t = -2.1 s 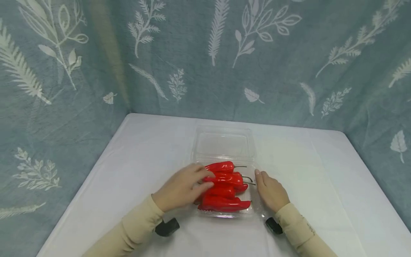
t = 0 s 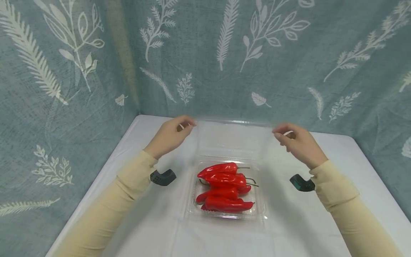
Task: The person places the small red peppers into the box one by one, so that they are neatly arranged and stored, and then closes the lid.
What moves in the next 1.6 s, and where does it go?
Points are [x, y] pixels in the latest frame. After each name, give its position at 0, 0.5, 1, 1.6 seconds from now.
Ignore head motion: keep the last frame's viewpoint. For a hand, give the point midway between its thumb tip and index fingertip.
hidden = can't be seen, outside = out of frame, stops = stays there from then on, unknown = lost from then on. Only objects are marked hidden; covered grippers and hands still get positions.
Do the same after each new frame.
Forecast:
clear plastic clamshell box: [229, 176] [229, 184] [228, 187] [229, 188]
left hand: [187, 127] [179, 162] [184, 200] [185, 207]
right hand: [263, 133] [268, 173] [258, 209] [253, 215]

